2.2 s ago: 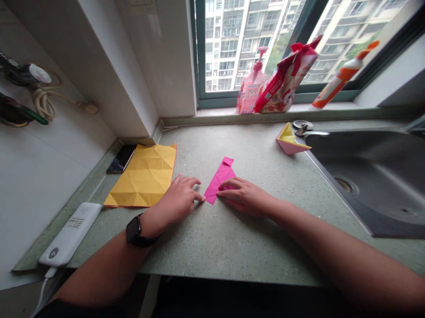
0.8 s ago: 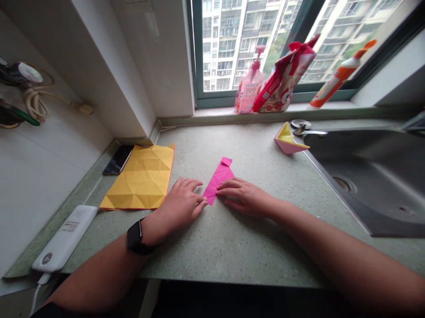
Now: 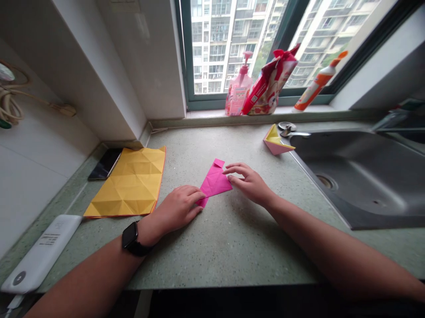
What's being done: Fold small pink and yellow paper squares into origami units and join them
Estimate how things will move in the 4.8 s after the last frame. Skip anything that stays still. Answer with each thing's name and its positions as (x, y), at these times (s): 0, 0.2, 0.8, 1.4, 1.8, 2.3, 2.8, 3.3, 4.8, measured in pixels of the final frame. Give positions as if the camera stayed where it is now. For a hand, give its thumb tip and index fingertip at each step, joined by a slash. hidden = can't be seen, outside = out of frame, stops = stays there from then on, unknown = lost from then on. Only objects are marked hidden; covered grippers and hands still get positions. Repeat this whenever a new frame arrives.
pink folded paper: (214, 182) (216, 182) (213, 183) (206, 182) (213, 184) (211, 183) (212, 181) stops
left hand: (200, 209)/(206, 201) (202, 211)/(205, 202) (199, 201)/(201, 193) (188, 184)/(195, 183) (187, 176)/(192, 180) (187, 186)/(191, 172) (195, 193)/(195, 181) (195, 197)/(199, 184) (193, 206)/(195, 210)
right hand: (228, 177)/(222, 177) (227, 177)/(225, 175) (225, 180)/(227, 174) (236, 166)/(235, 166) (245, 157)/(241, 159) (223, 193)/(216, 194) (221, 196)/(213, 192) (220, 198)/(212, 194) (208, 207)/(200, 199)

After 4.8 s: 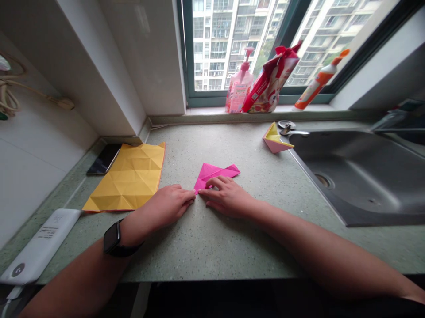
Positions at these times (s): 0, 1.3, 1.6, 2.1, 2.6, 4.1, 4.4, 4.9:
pink folded paper: (213, 176) (212, 176) (211, 175) (212, 178) (208, 187) (213, 174) stops
left hand: (191, 202)/(194, 206) (195, 203)/(193, 203) (197, 197)/(200, 194) (185, 187)/(192, 187) (187, 186)/(195, 179) (200, 191)/(198, 193) (200, 191)/(197, 193) (200, 193)/(203, 193)
right hand: (206, 203)/(199, 195) (208, 203)/(200, 195) (215, 190)/(207, 185) (234, 176)/(223, 171) (220, 193)/(208, 190) (214, 191)/(207, 190) (214, 193)/(205, 193) (213, 195)/(206, 196)

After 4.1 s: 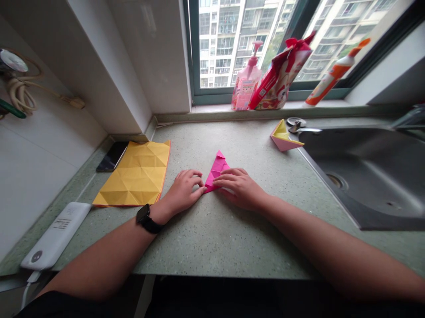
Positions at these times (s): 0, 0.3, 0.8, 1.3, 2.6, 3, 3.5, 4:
pink folded paper: (218, 171) (217, 171) (218, 171) (218, 170) (219, 170) (218, 173) (220, 173) (226, 192)
left hand: (205, 189)/(203, 191) (205, 188)/(202, 191) (205, 191)/(208, 191) (202, 195)/(215, 193) (203, 196)/(212, 195) (204, 196)/(208, 195) (205, 196)/(209, 196) (206, 197)/(211, 189)
right hand: (219, 189)/(212, 187) (219, 191)/(210, 191) (218, 193)/(210, 193) (220, 192)/(211, 190) (221, 195)/(211, 194) (228, 178)/(221, 175) (231, 172)/(228, 164) (229, 177)/(225, 172)

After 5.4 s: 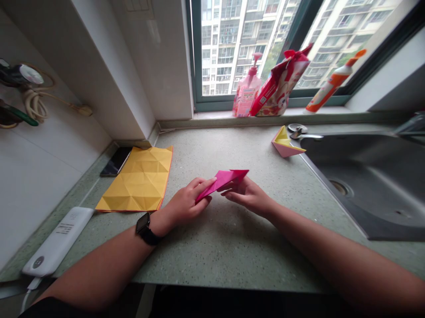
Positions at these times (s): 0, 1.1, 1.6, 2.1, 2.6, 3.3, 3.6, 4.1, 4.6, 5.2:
pink folded paper: (223, 181) (226, 187) (226, 187) (226, 185) (219, 180) (224, 186) (224, 186) (222, 191) (211, 191) (215, 185)
left hand: (209, 198)/(218, 179) (221, 208)/(224, 189) (219, 207)/(224, 189) (218, 207)/(226, 189) (211, 195)/(223, 190) (208, 194)/(218, 174) (204, 193)/(213, 168) (214, 194)/(218, 184) (210, 190)/(213, 189) (204, 185)/(205, 168)
right hand: (224, 198)/(221, 180) (221, 191)/(223, 191) (220, 195)/(219, 193) (220, 194)/(218, 190) (220, 198)/(214, 188) (219, 196)/(218, 193) (222, 193)/(220, 197) (217, 205)/(216, 206) (212, 213)/(214, 196) (228, 187)/(219, 177)

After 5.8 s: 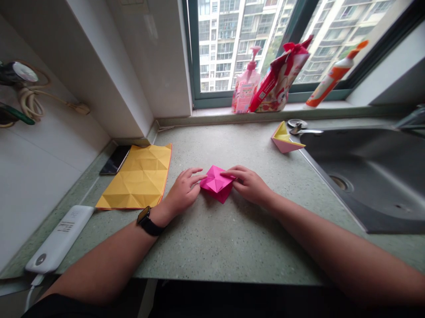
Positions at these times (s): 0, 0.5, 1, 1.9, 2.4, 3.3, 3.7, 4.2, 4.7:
left hand: (199, 184)/(210, 178) (215, 209)/(225, 197) (222, 221)/(229, 197) (224, 227)/(230, 203) (222, 227)/(229, 201) (224, 229)/(230, 200) (224, 229)/(230, 201) (221, 227)/(229, 201) (217, 206)/(222, 192)
right hand: (232, 181)/(218, 176) (234, 179)/(221, 176) (224, 184)/(217, 185) (214, 176)/(206, 166) (217, 172)/(216, 158) (205, 174)/(203, 157) (204, 175)/(206, 158) (217, 168)/(217, 155) (221, 179)/(216, 168)

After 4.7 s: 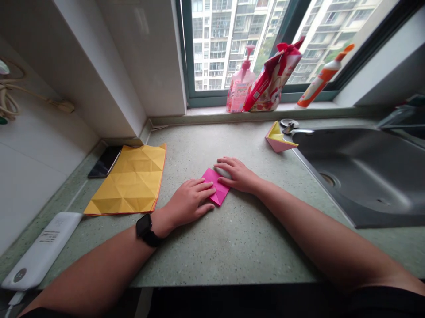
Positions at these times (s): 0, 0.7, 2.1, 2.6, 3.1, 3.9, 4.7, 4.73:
pink folded paper: (216, 187) (210, 187) (210, 193) (210, 193) (211, 193) (212, 192) (208, 192) (208, 193)
left hand: (214, 207)/(219, 193) (203, 193)/(209, 190) (197, 186)/(204, 176) (201, 197)/(213, 193) (203, 202)/(211, 194) (203, 204)/(209, 192) (194, 200)/(199, 200) (193, 199)/(197, 200)
right hand: (218, 180)/(212, 168) (215, 188)/(209, 190) (217, 182)/(211, 180) (215, 186)/(207, 186) (214, 186)/(207, 185) (224, 186)/(218, 168) (214, 196)/(204, 190) (214, 196)/(204, 190)

